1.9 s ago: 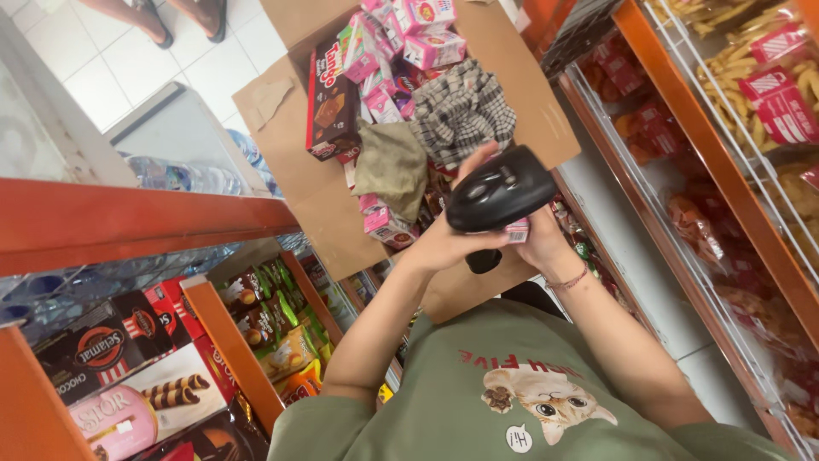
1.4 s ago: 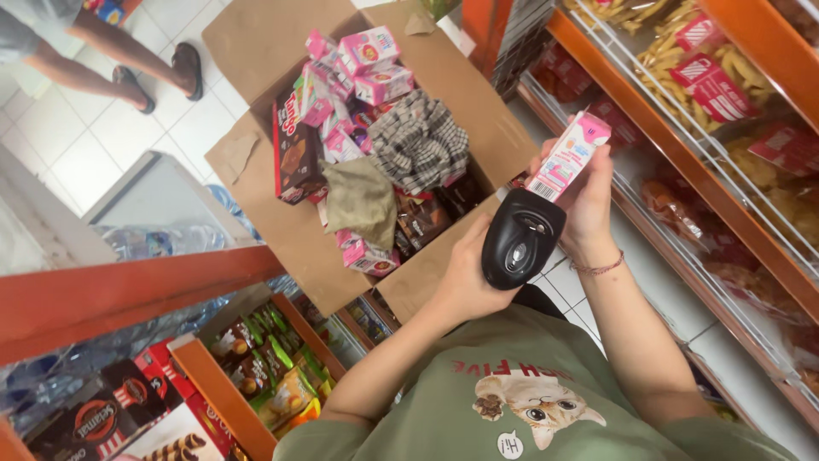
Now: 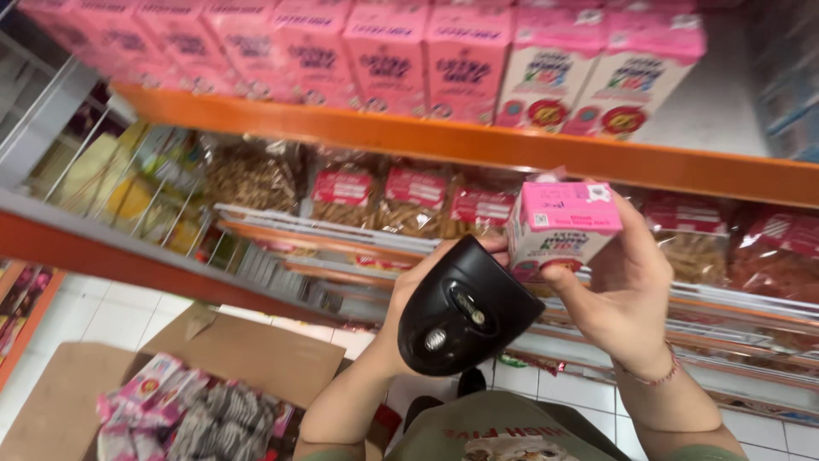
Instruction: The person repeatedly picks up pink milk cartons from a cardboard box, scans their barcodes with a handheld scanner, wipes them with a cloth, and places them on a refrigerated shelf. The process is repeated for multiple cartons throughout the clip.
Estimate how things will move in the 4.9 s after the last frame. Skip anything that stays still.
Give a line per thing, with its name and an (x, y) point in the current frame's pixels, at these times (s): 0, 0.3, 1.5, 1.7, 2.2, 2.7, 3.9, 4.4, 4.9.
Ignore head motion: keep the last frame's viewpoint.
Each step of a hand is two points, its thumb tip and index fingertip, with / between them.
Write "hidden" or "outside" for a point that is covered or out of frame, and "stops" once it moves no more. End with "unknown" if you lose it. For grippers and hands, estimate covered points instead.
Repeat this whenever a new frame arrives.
black handheld barcode scanner: (463, 310) (514, 276) (510, 177) (510, 178) (507, 178) (509, 175) (515, 177) (428, 299) outside
pink Ultra Mimi Kids milk carton: (561, 228) (658, 169) (662, 73) (662, 69) (652, 66) (649, 61) (643, 68) (624, 85) hidden
left hand: (498, 323)/(504, 268) (532, 272)/(554, 220) (507, 217)/(539, 144) (504, 218)/(533, 147) (501, 213)/(534, 140) (504, 211)/(530, 146) (521, 208)/(543, 135) (447, 301)/(439, 259) outside
right hand: (544, 271)/(588, 190) (623, 217)/(702, 142) (620, 129)/(738, 26) (624, 124)/(741, 19) (617, 116)/(718, 19) (612, 108)/(711, 5) (611, 119)/(701, 15) (473, 251)/(510, 210) (252, 393)/(232, 373)

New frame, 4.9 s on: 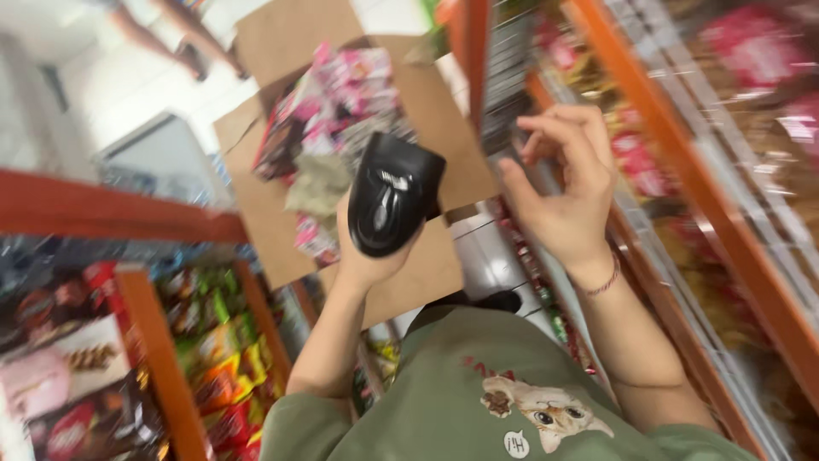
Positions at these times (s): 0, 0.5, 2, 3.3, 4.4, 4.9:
black handheld barcode scanner: (393, 192) (316, 192) (361, 199) (414, 217) outside outside
pink Ultra Mimi Kids milk carton: hidden hidden (441, 149) (466, 143) outside outside
black and white checkered cloth: (365, 134) (388, 153) (360, 187) (360, 187) (360, 187) hidden
left hand: (419, 217)/(399, 184) (339, 217)/(330, 201) (375, 224)/(368, 204) (411, 242)/(412, 222) outside outside
right hand: (503, 159)/(521, 127) (383, 171)/(404, 116) (465, 134)/(441, 130) (488, 133)/(484, 115) outside unknown

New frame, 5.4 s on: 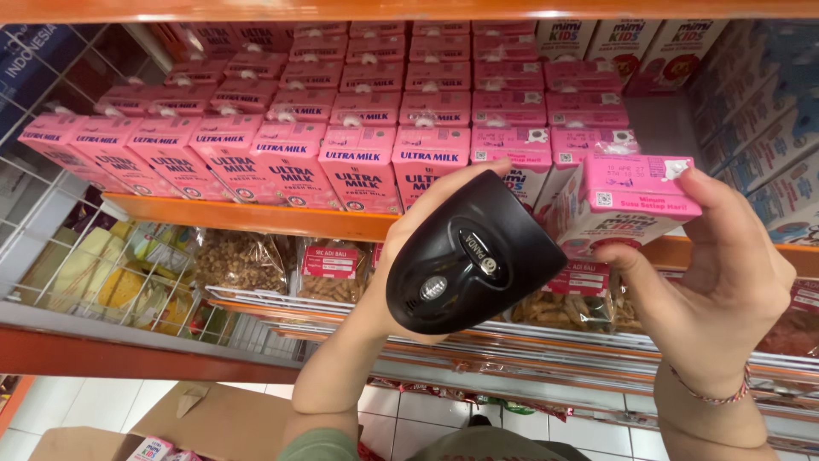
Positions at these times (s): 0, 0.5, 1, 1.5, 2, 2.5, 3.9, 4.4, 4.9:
black handheld barcode scanner: (470, 255) (471, 254) (473, 254) (473, 255) (473, 257) (473, 257) outside outside outside
pink Ultra Mimi Kids milk carton: (622, 204) (621, 186) (613, 176) (605, 170) (595, 168) (586, 173) hidden hidden hidden
left hand: (496, 290)/(495, 201) (486, 302)/(494, 195) (480, 310)/(490, 192) (479, 311)/(491, 214) (490, 289)/(492, 229) (494, 274)/(497, 223) outside outside outside
right hand: (601, 239)/(684, 171) (597, 222)/(680, 152) (591, 209)/(667, 136) (579, 204)/(655, 137) (572, 194)/(640, 126) (565, 201)/(624, 132) (232, 443)/(225, 421) outside outside

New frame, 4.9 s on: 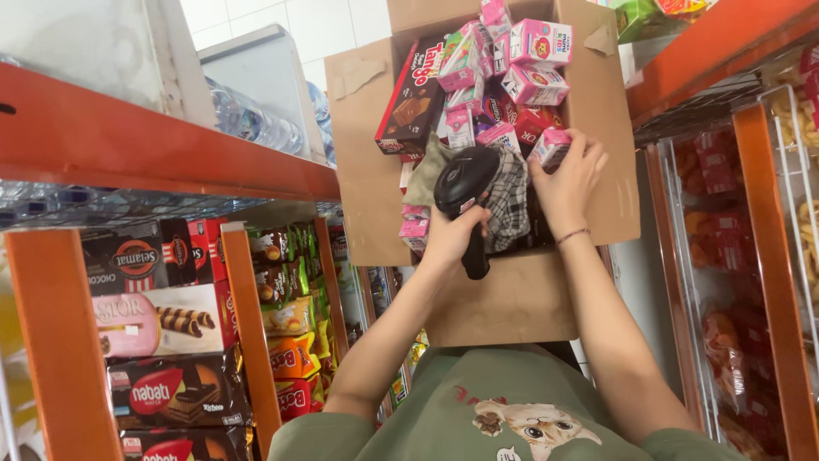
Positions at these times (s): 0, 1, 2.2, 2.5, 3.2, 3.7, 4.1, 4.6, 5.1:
black handheld barcode scanner: (466, 181) (559, 248) outside outside hidden hidden hidden hidden hidden
pink Ultra Mimi Kids milk carton: (550, 149) (625, 168) outside outside hidden hidden hidden hidden hidden
left hand: (487, 210)/(488, 190) (548, 277)/(558, 239) outside outside unknown
right hand: (532, 162)/(568, 132) (637, 163)/(650, 136) outside outside unknown

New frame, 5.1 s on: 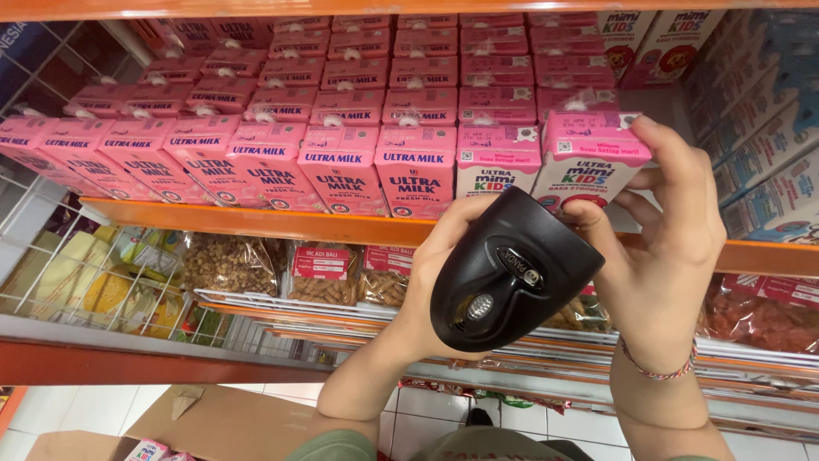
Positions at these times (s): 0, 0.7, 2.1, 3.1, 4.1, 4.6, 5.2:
black handheld barcode scanner: (512, 271) (494, 262) outside outside outside stops
left hand: (531, 310)/(519, 249) (521, 303)/(513, 228) outside outside outside outside outside
right hand: (567, 195)/(634, 123) (559, 210)/(619, 136) outside outside outside outside outside

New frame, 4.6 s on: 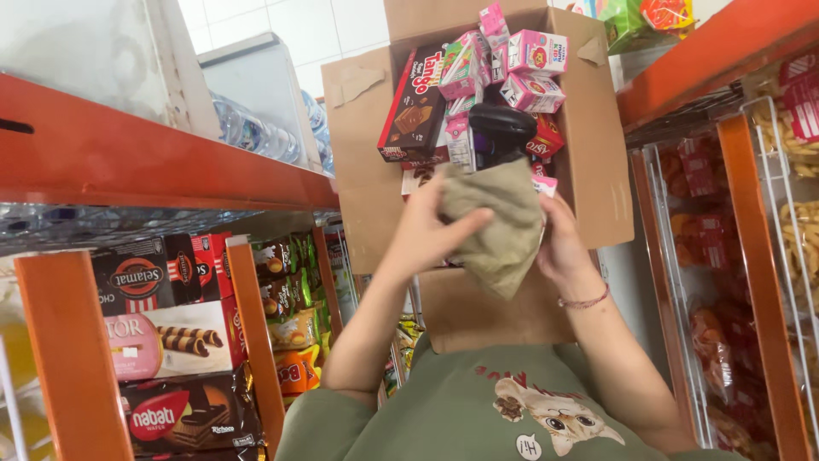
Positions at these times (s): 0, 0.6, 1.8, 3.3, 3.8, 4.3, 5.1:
pink Ultra Mimi Kids milk carton: (544, 188) (549, 223) (702, 209) (618, 188) (605, 185) (597, 199) (587, 262)
olive green cloth: (496, 220) (515, 204) (582, 253) (481, 151) (444, 179) stops
black and white checkered cloth: (502, 223) (502, 223) (502, 223) (502, 223) (502, 223) (501, 247) (535, 261)
left hand: (488, 216)/(480, 190) (533, 251)/(530, 201) (553, 248)/(566, 219) (500, 170)/(485, 141) (484, 249)/(481, 217) (482, 259)/(465, 242) (551, 311)/(544, 253)
right hand: (541, 193)/(516, 181) (548, 221)/(537, 177) (734, 196)/(679, 157) (636, 163)/(580, 157) (589, 180)/(569, 167) (574, 206)/(610, 141) (593, 237)/(565, 180)

